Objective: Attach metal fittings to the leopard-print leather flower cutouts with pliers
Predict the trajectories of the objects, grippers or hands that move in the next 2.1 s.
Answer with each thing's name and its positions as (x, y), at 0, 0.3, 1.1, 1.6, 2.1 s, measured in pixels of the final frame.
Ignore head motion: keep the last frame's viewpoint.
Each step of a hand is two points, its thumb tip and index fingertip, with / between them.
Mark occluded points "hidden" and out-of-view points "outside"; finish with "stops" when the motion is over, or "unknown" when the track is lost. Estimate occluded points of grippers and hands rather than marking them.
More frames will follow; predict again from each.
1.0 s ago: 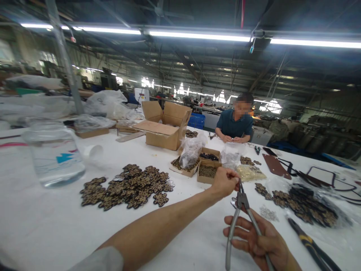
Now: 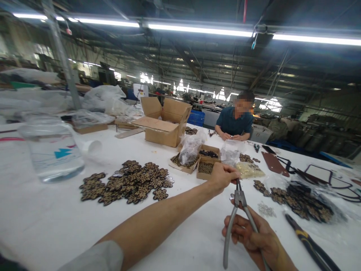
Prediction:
grey-handled pliers: (239, 198) (241, 199) (274, 199) stops
left hand: (246, 174)/(240, 175) (244, 175)/(239, 179) (270, 236)/(254, 204) (264, 235)/(253, 206) (260, 233)/(253, 209)
right hand: (248, 243)/(233, 203) (246, 237)/(235, 203) (256, 199)/(260, 198) stops

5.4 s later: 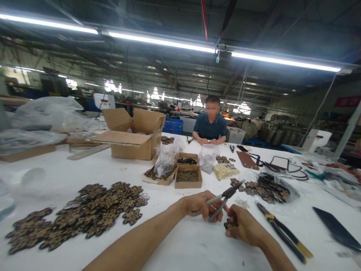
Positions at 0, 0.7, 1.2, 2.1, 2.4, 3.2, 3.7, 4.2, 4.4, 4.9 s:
leopard-print leather flower cutout: (230, 224) (235, 231) (241, 233) (244, 233) (248, 232) (259, 196) stops
left hand: (209, 219)/(226, 213) (213, 216)/(227, 208) (214, 216)/(229, 207) (217, 217)/(230, 208) (216, 217)/(228, 208) (215, 215)/(223, 207) stops
right hand: (230, 233)/(231, 220) (239, 237)/(235, 219) (247, 242)/(239, 225) (249, 243)/(240, 226) (248, 243)/(246, 229) (257, 196)/(254, 190) stops

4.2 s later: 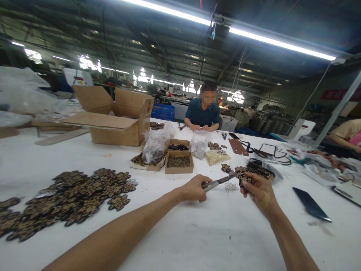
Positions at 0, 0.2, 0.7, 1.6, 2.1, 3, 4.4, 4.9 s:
grey-handled pliers: (222, 181) (222, 180) (223, 181) (226, 181) (227, 183) (225, 193) (205, 212) (205, 212)
leopard-print leather flower cutout: (244, 178) (244, 179) (245, 181) (247, 188) (244, 192) (246, 200) (222, 190) (223, 193)
left hand: (204, 201)/(211, 192) (204, 201)/(212, 191) (204, 200)/(211, 192) (204, 197)/(214, 177) (205, 192)/(223, 173) (204, 206)/(213, 196) (225, 193)/(225, 193) (223, 198)/(224, 197)
right hand: (244, 182)/(243, 175) (243, 182)/(243, 174) (244, 182)/(244, 174) (245, 179)/(246, 177) (243, 183)/(243, 183) (241, 192)/(239, 189) (230, 193)/(231, 185) (229, 196)/(227, 191)

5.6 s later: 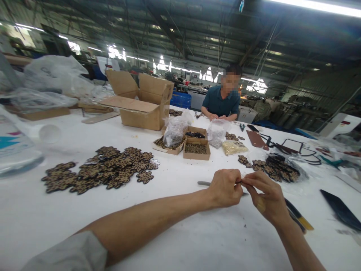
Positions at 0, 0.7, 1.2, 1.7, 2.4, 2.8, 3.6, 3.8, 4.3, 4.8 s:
leopard-print leather flower cutout: (239, 181) (238, 184) (232, 186) (231, 186) (231, 184) (227, 180) (227, 183) (228, 184) (228, 187) (229, 187)
left hand: (239, 187)/(240, 185) (239, 188)/(240, 184) (241, 181)/(242, 182) (240, 183)/(238, 183) (238, 180)/(237, 180) (234, 175)/(231, 176) (234, 179)/(230, 178) (236, 181)/(230, 179) (237, 185)/(234, 184) (237, 186)/(237, 184)
right hand: (247, 185)/(241, 181) (243, 182)/(245, 180) (244, 182)/(248, 178) (243, 184)/(242, 183) (249, 178)/(248, 175) (261, 181)/(260, 181) (254, 182)/(256, 186) (248, 180)/(249, 181) (242, 185)/(242, 183) (243, 184)/(241, 181)

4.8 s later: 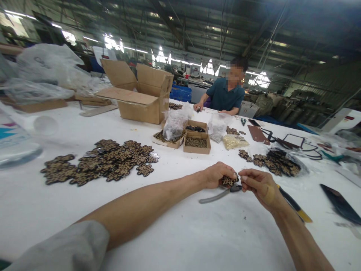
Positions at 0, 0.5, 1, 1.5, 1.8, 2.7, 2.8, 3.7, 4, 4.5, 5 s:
leopard-print leather flower cutout: (228, 181) (228, 179) (224, 173) (228, 169) (228, 168) (227, 169) (228, 170) (228, 180) (229, 179) (228, 181) (230, 184)
left hand: (237, 179)/(237, 177) (237, 177)/(234, 176) (234, 168)/(231, 169) (236, 165)/(233, 167) (235, 164)/(233, 166) (235, 165)/(232, 167) (235, 166)/(233, 168) (235, 177)/(233, 178) (235, 176)/(234, 177) (235, 177)/(234, 179) (237, 182)/(237, 184)
right hand: (243, 178)/(241, 174) (243, 178)/(242, 178) (232, 194)/(229, 196) (236, 191)/(232, 191) (238, 191)/(232, 191) (237, 195)/(236, 198) (238, 195)/(237, 199) (242, 175)/(243, 185) (241, 176)/(242, 184) (239, 181)/(241, 184) (244, 186)/(245, 189)

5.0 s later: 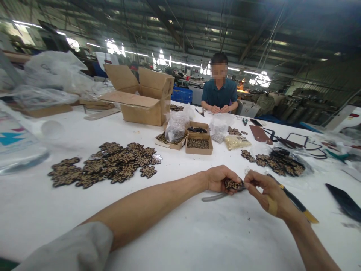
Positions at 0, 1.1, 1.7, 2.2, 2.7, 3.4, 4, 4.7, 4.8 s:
leopard-print leather flower cutout: (233, 184) (234, 187) (233, 184) (228, 176) (224, 170) (221, 165) (227, 157) (231, 160) (231, 161)
yellow-and-black pliers: (292, 199) (292, 199) (292, 199) (281, 191) (272, 185) (256, 174) stops
left hand: (240, 182)/(240, 184) (241, 185)/(240, 187) (244, 184)/(243, 184) (237, 174)/(232, 173) (233, 167)/(229, 166) (231, 162)/(228, 163) (235, 158)/(233, 159) (238, 163)/(238, 161) (238, 163)/(239, 161)
right hand: (247, 186)/(248, 190) (248, 187)/(249, 190) (249, 184)/(251, 188) (271, 184)/(280, 180) unknown

